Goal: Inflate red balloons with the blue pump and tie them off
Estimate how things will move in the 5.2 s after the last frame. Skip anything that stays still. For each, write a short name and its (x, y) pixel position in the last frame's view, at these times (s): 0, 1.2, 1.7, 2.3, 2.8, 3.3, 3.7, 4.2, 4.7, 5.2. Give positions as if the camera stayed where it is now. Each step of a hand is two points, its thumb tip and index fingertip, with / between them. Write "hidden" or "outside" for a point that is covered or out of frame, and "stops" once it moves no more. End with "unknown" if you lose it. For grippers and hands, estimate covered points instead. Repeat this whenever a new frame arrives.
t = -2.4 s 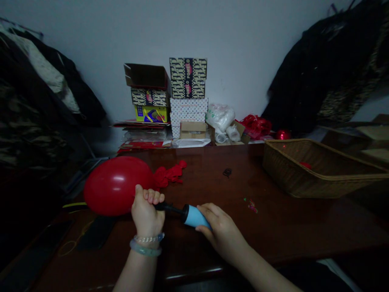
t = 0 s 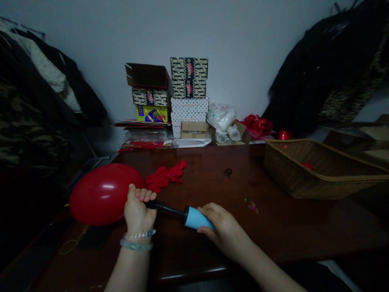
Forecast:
inflated red balloon: (106, 194) (88, 196) (110, 190) (89, 192) (104, 187) (129, 179) (85, 191) (130, 184) (102, 186) (115, 186)
left hand: (134, 181)/(136, 196) (128, 181)/(131, 197) (147, 181)/(150, 197) (138, 180)/(140, 197) (135, 180)/(138, 197) (154, 182)/(158, 200) (128, 179)/(129, 197) (152, 182)/(157, 200) (137, 180)/(138, 198) (144, 181)/(146, 198)

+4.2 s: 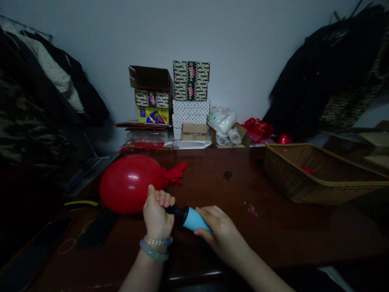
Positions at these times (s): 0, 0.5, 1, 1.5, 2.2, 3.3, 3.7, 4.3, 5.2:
inflated red balloon: (132, 184) (104, 186) (117, 186) (112, 186) (106, 193) (92, 197) (123, 188) (103, 190) (130, 186)
left hand: (153, 183)/(157, 201) (138, 181)/(138, 198) (145, 181)/(146, 199) (148, 183)/(153, 201) (137, 181)/(140, 197) (128, 184)/(128, 199) (147, 182)/(150, 198) (136, 181)/(140, 198) (152, 183)/(155, 200)

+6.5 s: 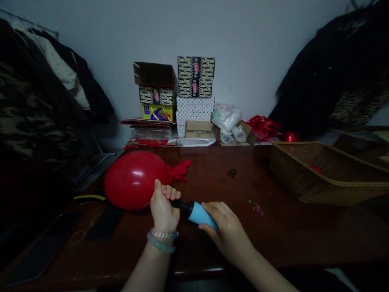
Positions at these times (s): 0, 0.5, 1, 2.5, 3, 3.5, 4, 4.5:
inflated red balloon: (136, 180) (111, 181) (115, 186) (127, 180) (131, 177) (108, 190) (127, 182) (132, 173)
left hand: (160, 178)/(164, 194) (145, 176)/(149, 192) (140, 175)/(144, 192) (150, 176)/(154, 191) (157, 176)/(162, 193) (139, 177)/(141, 190) (153, 178)/(156, 191) (159, 177)/(162, 193)

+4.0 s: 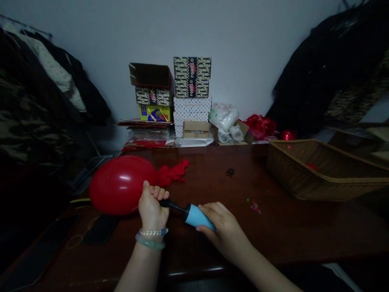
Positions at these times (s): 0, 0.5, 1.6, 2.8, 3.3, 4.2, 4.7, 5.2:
inflated red balloon: (122, 185) (127, 176) (117, 171) (174, 162) (180, 167) (155, 167) (168, 160) (155, 164)
blue hand pump: (197, 217) (195, 217) (196, 220) (262, 238) (237, 217) (232, 212) (225, 209) (231, 212)
left hand: (149, 180)/(151, 193) (154, 178)/(158, 195) (154, 173)/(158, 191) (194, 164)/(197, 181) (194, 166)/(198, 182) (176, 165)/(179, 178) (187, 166)/(192, 182) (177, 164)/(180, 179)
right hand: (198, 227)/(197, 207) (195, 229)/(195, 208) (196, 230)/(196, 212) (264, 253)/(254, 230) (233, 225)/(228, 209) (235, 224)/(229, 207) (224, 220)/(222, 202) (234, 223)/(228, 207)

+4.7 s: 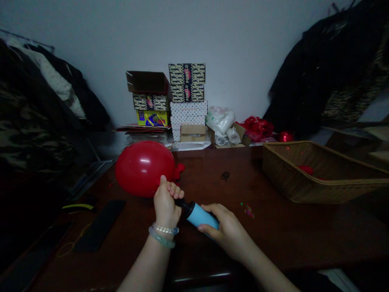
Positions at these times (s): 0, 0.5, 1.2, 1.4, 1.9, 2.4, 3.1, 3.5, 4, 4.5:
inflated red balloon: (145, 169) (133, 173) (147, 177) (142, 179) (130, 184) (138, 184) (121, 183) (134, 185) (145, 180) (131, 181)
left hand: (164, 174)/(169, 190) (156, 173)/(158, 187) (166, 176)/(171, 191) (165, 176)/(169, 191) (153, 177)/(155, 189) (160, 178)/(163, 190) (151, 176)/(153, 188) (155, 177)/(158, 189) (164, 177)/(168, 192) (155, 176)/(157, 189)
right hand: (200, 228)/(200, 209) (208, 231)/(205, 214) (206, 224)/(204, 207) (203, 226)/(202, 209) (209, 228)/(207, 210) (207, 226)/(206, 208) (208, 230)/(207, 211) (209, 227)/(207, 208) (202, 229)/(202, 210) (206, 231)/(205, 212)

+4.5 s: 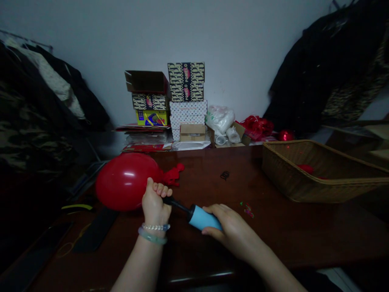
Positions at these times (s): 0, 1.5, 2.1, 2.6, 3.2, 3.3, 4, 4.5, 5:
inflated red balloon: (127, 182) (131, 179) (133, 175) (120, 187) (139, 182) (143, 176) (124, 186) (139, 181) (112, 187)
left hand: (152, 176)/(155, 190) (152, 177)/(153, 190) (161, 178)/(161, 192) (148, 179)/(147, 190) (164, 178)/(166, 193) (164, 178)/(166, 193) (149, 177)/(149, 191) (162, 179)/(164, 194) (142, 176)/(140, 190)

